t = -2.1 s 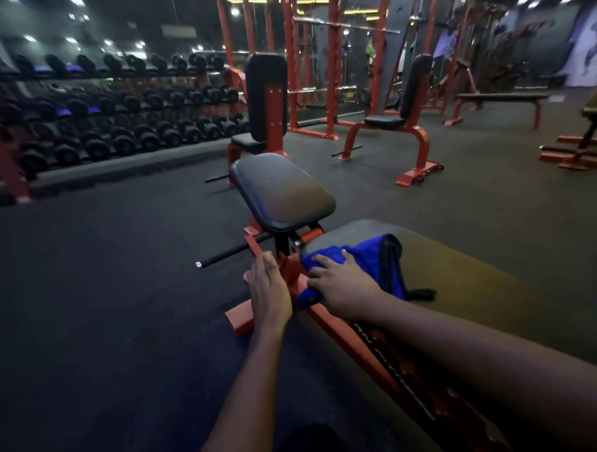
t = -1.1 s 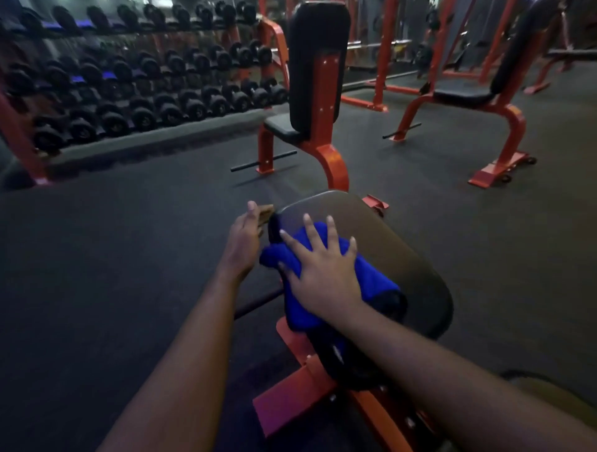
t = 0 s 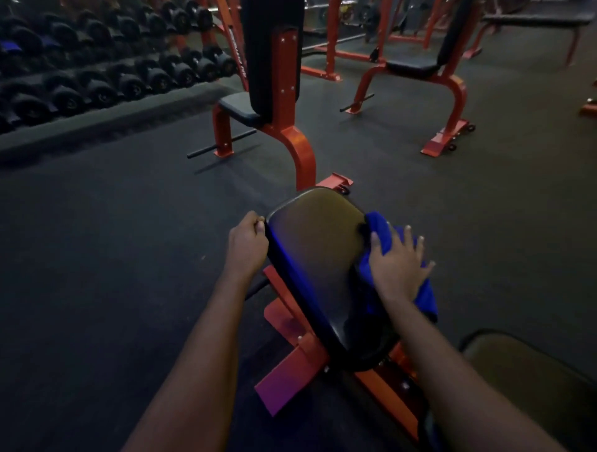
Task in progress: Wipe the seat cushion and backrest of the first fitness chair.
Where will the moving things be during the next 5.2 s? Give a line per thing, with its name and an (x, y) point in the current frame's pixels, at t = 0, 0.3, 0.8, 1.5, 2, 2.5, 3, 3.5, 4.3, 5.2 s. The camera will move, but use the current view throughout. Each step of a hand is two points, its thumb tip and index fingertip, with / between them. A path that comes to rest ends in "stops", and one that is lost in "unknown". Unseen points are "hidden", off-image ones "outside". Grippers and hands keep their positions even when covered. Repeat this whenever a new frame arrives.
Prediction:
blue microfiber cloth: (392, 268) (360, 303) (378, 313) (419, 289) (375, 243) (375, 240) (344, 210) (298, 242) (345, 330) (392, 309)
left hand: (257, 222)/(260, 233) (260, 212)/(259, 225) (261, 226)/(263, 225) (263, 225)/(260, 220) (262, 226)/(264, 226) (261, 226)/(267, 226) (264, 225)/(268, 224) (204, 234)/(214, 229) (239, 247)/(252, 244) (262, 233)/(268, 235)
right hand: (377, 238)/(392, 232) (338, 283)/(353, 259) (365, 285)/(388, 270) (421, 250)/(417, 269) (368, 204)/(373, 216) (365, 201)/(367, 223) (328, 181)/(335, 182) (258, 271)/(254, 258) (315, 343)/(296, 294) (385, 286)/(410, 271)

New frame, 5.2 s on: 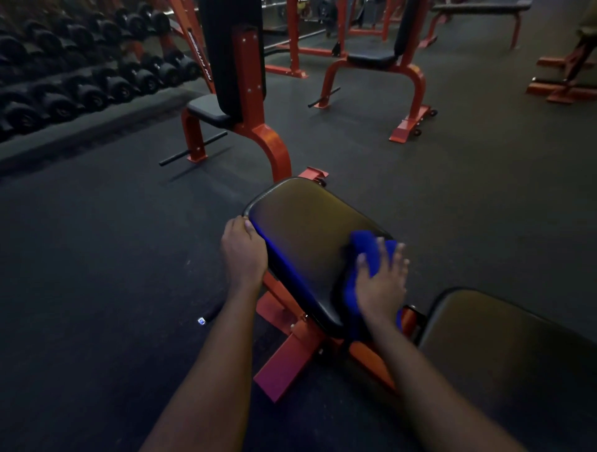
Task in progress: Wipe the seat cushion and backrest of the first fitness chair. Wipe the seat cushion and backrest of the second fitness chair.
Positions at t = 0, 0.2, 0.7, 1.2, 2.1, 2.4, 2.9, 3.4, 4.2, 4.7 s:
blue microfiber cloth: (369, 278) (367, 288) (381, 267) (377, 256) (297, 258) (140, 302) outside outside outside outside
left hand: (243, 223)/(249, 225) (248, 220)/(250, 224) (252, 231)/(252, 225) (251, 234)/(253, 225) (233, 249)/(241, 219) (70, 283)/(61, 273) outside outside outside outside
right hand: (361, 258)/(382, 243) (362, 272)/(385, 262) (400, 249)/(413, 257) (358, 233)/(373, 222) (296, 213)/(296, 208) (143, 232)/(143, 239) outside outside outside outside

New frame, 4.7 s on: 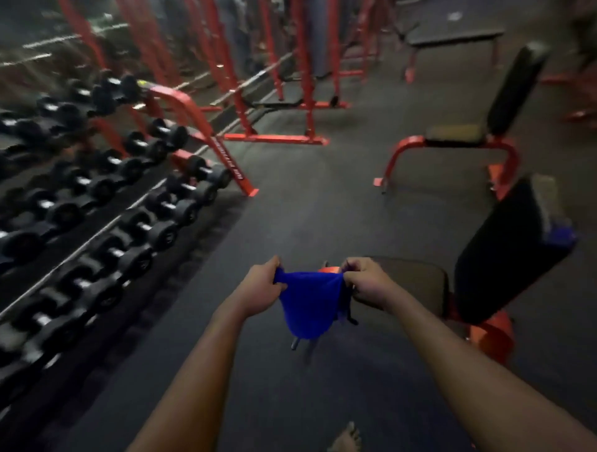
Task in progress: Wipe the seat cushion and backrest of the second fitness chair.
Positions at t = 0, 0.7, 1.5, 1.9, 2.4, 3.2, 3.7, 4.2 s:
blue microfiber cloth: (312, 302) (359, 268) (370, 275) (376, 279) (379, 283) (378, 270) (388, 284) (396, 294)
left hand: (280, 283)/(280, 275) (348, 253)/(356, 249) (354, 263)/(351, 267) (353, 262)/(352, 266) (354, 262)/(352, 266) (353, 262)/(352, 265) (353, 261)/(352, 264) (371, 256)/(376, 261)
right hand: (349, 285)/(341, 282) (383, 268)/(386, 265) (361, 266)/(372, 256) (373, 274)/(377, 263) (376, 280)/(377, 268) (369, 263)/(373, 253) (381, 275)/(389, 266) (391, 284)/(400, 276)

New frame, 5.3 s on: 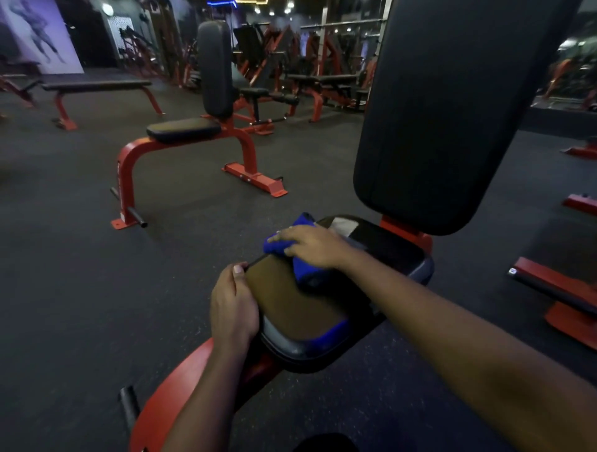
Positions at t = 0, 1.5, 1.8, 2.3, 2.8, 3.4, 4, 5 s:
blue microfiber cloth: (303, 250) (380, 291) (375, 299) (397, 269) (334, 233) (289, 267) (272, 306) (344, 268)
left hand: (234, 266)/(250, 268) (207, 316)/(199, 334) (217, 273)/(222, 278) (251, 251)/(239, 268) (245, 252)/(244, 270) (226, 262)/(221, 279) (183, 325)/(180, 340) (335, 230)/(326, 241)
right hand: (289, 252)/(273, 241) (365, 275)/(378, 254) (365, 289)/(390, 268) (393, 245)/(404, 234) (320, 219)/(314, 215) (266, 254)/(260, 250) (234, 339)/(222, 330) (313, 268)/(362, 199)

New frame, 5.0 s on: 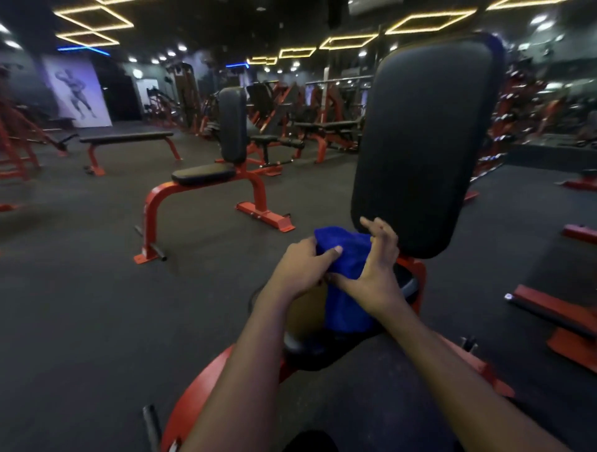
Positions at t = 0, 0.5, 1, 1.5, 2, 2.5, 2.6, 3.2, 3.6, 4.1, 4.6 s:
blue microfiber cloth: (347, 275) (444, 128) (450, 72) (447, 70) (437, 71) (443, 73) (416, 71) (388, 86) (386, 150) (443, 127) (455, 114)
left hand: (339, 246)/(333, 255) (428, 98)/(435, 84) (516, 48)/(496, 18) (504, 29)/(477, 17) (493, 24)/(461, 16) (497, 39)/(474, 21) (459, 26)/(430, 24) (413, 46)/(391, 43) (403, 131)/(386, 118) (478, 111)/(462, 87) (502, 110)/(493, 78)
right hand: (323, 275)/(359, 223) (498, 95)/(496, 94) (516, 49)/(492, 45) (515, 53)/(491, 48) (519, 50)/(493, 45) (517, 51)/(491, 48) (517, 50)/(491, 46) (525, 51)/(509, 38) (522, 61)/(506, 49) (512, 77)/(473, 86) (509, 86)/(480, 92)

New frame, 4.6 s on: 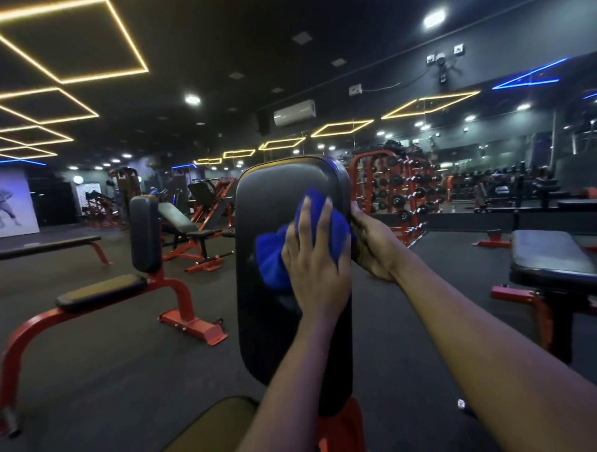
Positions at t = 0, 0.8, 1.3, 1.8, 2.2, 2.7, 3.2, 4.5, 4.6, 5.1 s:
blue microfiber cloth: (298, 242) (303, 375) (261, 368) (232, 363) (254, 231) (233, 360) hidden (322, 175) (334, 177) (319, 188)
left hand: (346, 236)/(327, 204) (333, 345)/(301, 323) unknown
right hand: (353, 206)/(328, 212) (353, 248)/(339, 237) (354, 270)/(336, 274) (357, 272)/(339, 288) (356, 271)/(347, 274) (356, 271)/(339, 290) (356, 275)/(338, 289) (366, 230)/(353, 231) (383, 206)/(381, 204) (326, 137)/(338, 136)

